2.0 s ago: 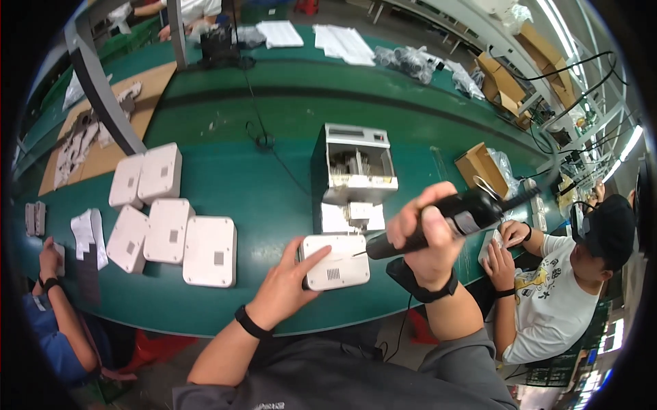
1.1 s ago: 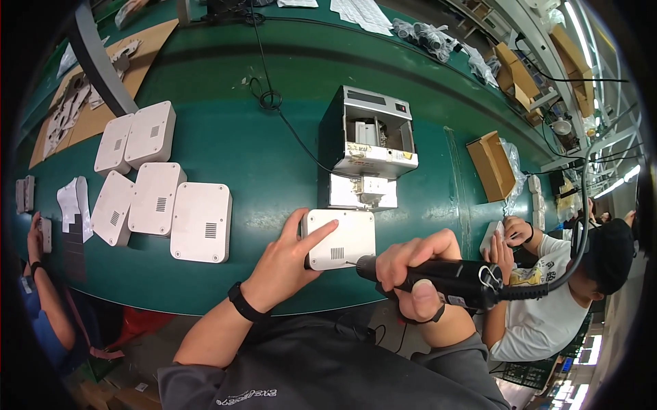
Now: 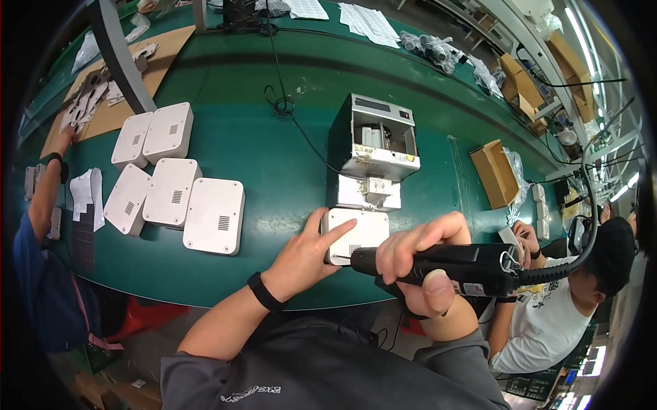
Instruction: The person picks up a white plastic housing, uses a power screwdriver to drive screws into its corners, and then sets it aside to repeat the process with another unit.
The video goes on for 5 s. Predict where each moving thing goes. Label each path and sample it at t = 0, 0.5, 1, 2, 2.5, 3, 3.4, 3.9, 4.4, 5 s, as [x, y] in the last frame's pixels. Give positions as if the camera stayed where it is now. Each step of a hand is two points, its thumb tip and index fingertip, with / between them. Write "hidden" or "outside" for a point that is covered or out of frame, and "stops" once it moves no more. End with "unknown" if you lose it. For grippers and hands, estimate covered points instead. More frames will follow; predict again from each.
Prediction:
black power screwdriver: [441, 268] [417, 267] [484, 297] [474, 304] [465, 296] [473, 288] [478, 274] [489, 192] [475, 203] [452, 206]
white plastic housing: [356, 237] [359, 237] [356, 238] [449, 173] stops
white plastic housing: [214, 215] [214, 215] [214, 215] [214, 215] [240, 230] [350, 257] [349, 249] [343, 247] stops
left hand: [335, 264]/[355, 220] [341, 268]/[357, 222] [335, 264]/[354, 223] [356, 258]/[346, 220] [249, 264]/[244, 225] [327, 293]/[362, 253] [320, 283]/[345, 238] [315, 279]/[338, 236] stops
right hand: [438, 279]/[430, 238] [394, 282]/[399, 242] [494, 317]/[484, 274] [459, 307]/[464, 289] [453, 294]/[457, 279] [473, 276]/[473, 273] [478, 259]/[479, 256] [484, 170]/[478, 161] [455, 182]/[452, 176] [424, 191]/[430, 187]

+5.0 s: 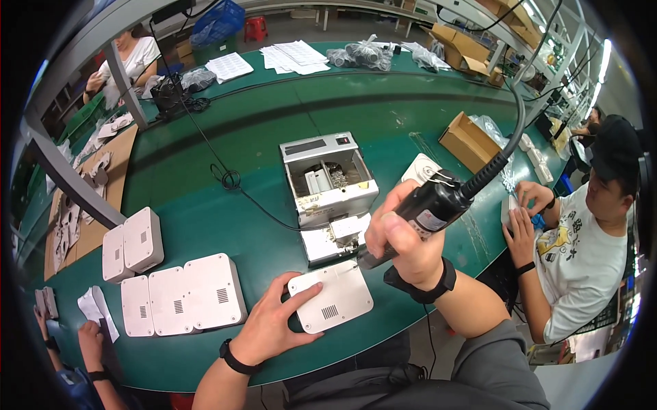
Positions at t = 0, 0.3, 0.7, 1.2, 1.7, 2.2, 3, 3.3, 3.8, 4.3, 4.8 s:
black power screwdriver: [419, 220] [433, 206] [414, 197] [385, 215] [416, 212] [419, 198] [387, 234] [422, 211] [445, 218] [443, 266] [435, 260]
white plastic housing: [331, 296] [330, 297] [328, 298] [323, 298] [328, 297] [357, 287] [351, 289] [346, 289] [325, 292] stops
left hand: [319, 333]/[322, 287] [320, 334]/[323, 288] [321, 332]/[323, 287] [320, 334]/[325, 287] [321, 332]/[326, 285] [348, 321]/[354, 273] [350, 319]/[357, 274] [340, 324]/[348, 278] [317, 327]/[321, 280] stops
right hand: [380, 220]/[387, 210] [395, 194]/[396, 186] [378, 188]/[379, 176] [345, 223]/[353, 209] [379, 208]/[379, 193] [388, 185]/[386, 178] [346, 240]/[356, 220] [380, 212]/[382, 189] [420, 206]/[412, 198] [432, 272]/[423, 247] [422, 264]/[416, 238]

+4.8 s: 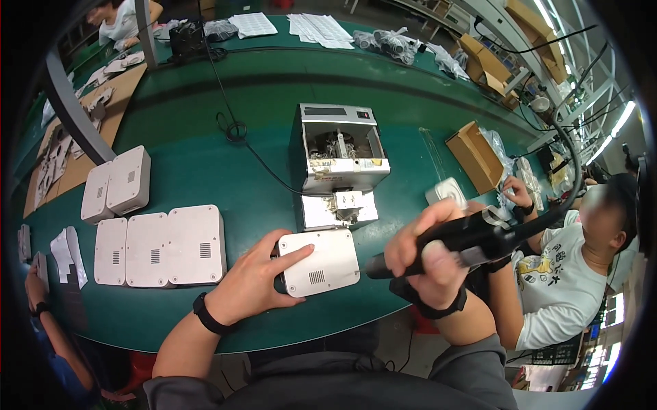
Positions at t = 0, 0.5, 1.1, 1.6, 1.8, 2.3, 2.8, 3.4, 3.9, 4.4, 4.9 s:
black power screwdriver: [447, 248] [438, 204] [414, 288] [413, 282] [436, 241] [420, 257] [345, 318] [367, 279] [455, 333] [489, 299] [472, 270]
white plastic housing: [318, 262] [321, 262] [324, 261] [324, 263] [321, 263] [324, 258] [335, 259] [352, 263] [365, 266] [432, 161] [432, 161]
white plastic housing: [196, 245] [196, 245] [196, 245] [196, 245] [196, 245] [196, 245] [196, 245] [196, 245] [196, 245] [196, 245] [282, 296]
left hand: [298, 298]/[314, 250] [298, 298]/[313, 250] [300, 297]/[314, 250] [299, 298]/[314, 250] [298, 298]/[314, 251] [298, 295]/[313, 249] [304, 301]/[319, 251] [298, 288]/[308, 246] [367, 251]/[369, 260] [330, 283]/[315, 236] [276, 332]/[287, 288]
right hand: [437, 248]/[428, 223] [430, 179]/[418, 173] [414, 311]/[406, 261] [395, 305]/[395, 259] [435, 242]/[419, 208] [466, 237]/[420, 211] [344, 356]/[353, 274] [305, 309]/[326, 264] [427, 327]/[445, 310] [464, 305]/[465, 284] [478, 266]/[467, 253]

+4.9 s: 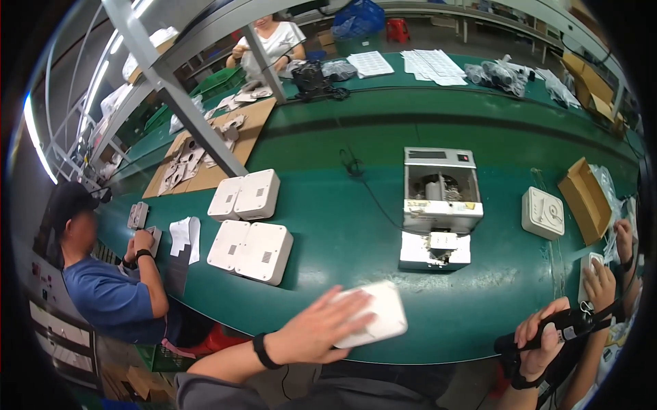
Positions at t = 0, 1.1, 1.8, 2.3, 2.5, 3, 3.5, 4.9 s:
black power screwdriver: [546, 331] [517, 243] [502, 246] [503, 207] [505, 233] [489, 235] [523, 234] [482, 236]
white plastic housing: [368, 314] [407, 298] [406, 297] [421, 296] [420, 297] [421, 298] [431, 301] [435, 300]
left hand: [349, 342]/[373, 306] [381, 324]/[407, 278] [380, 324]/[406, 278] [394, 325]/[421, 279] [394, 324]/[421, 277] [394, 325]/[421, 278] [404, 327]/[432, 282] [408, 327]/[436, 285]
right hand: [551, 327]/[549, 312] [508, 220]/[503, 210] [482, 232]/[486, 225] [486, 185]/[485, 180] [489, 208]/[486, 200] [470, 223]/[472, 213] [496, 210]/[498, 201] [462, 224]/[469, 212]

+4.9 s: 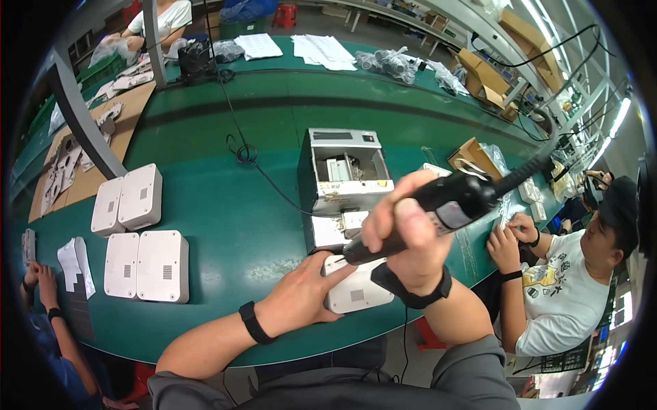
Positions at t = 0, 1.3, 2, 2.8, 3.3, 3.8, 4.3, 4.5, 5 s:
black power screwdriver: [426, 217] [464, 236] [444, 278] [447, 282] [421, 308] [414, 304] [409, 304] [433, 276] [434, 222]
white plastic housing: [358, 282] [321, 276] [321, 281] [326, 275] [327, 279] stops
left hand: [339, 314]/[356, 267] [304, 315]/[318, 264] [302, 313]/[317, 263] [306, 310]/[320, 261] stops
right hand: [407, 208]/[404, 195] [449, 224]/[437, 216] [431, 284]/[424, 259] [465, 270]/[439, 246] [425, 328]/[416, 275] [419, 330]/[413, 279] [398, 325]/[398, 283] [432, 283]/[422, 251] [443, 190]/[424, 186]

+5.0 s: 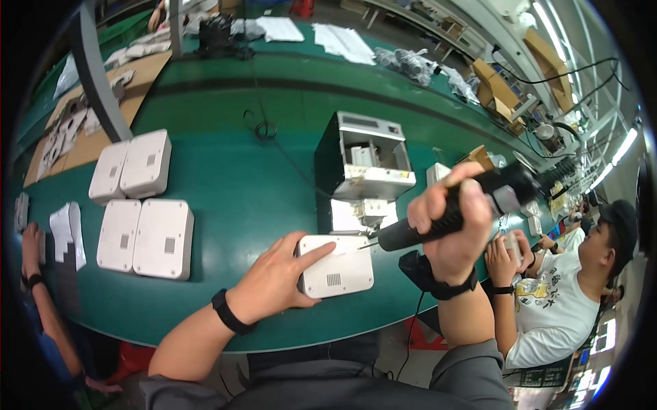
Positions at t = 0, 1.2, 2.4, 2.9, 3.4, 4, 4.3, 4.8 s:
black power screwdriver: [462, 208] [367, 306] [457, 344] [449, 287] [452, 285] [484, 256] [490, 190] [486, 218]
white plastic housing: [336, 265] [347, 262] [447, 192] stops
white plastic housing: [163, 239] [163, 239] [163, 239] [163, 239] [163, 239] [335, 290] [359, 284] [347, 269]
left hand: [315, 296]/[333, 245] [310, 297]/[333, 245] [406, 210]/[407, 213] unknown
right hand: [474, 178]/[453, 174] [371, 344]/[377, 274] [438, 339]/[450, 324] [422, 289]/[438, 276] [437, 280]/[442, 266] [462, 245]/[471, 230] [472, 166]/[465, 160] [472, 202]/[465, 194]

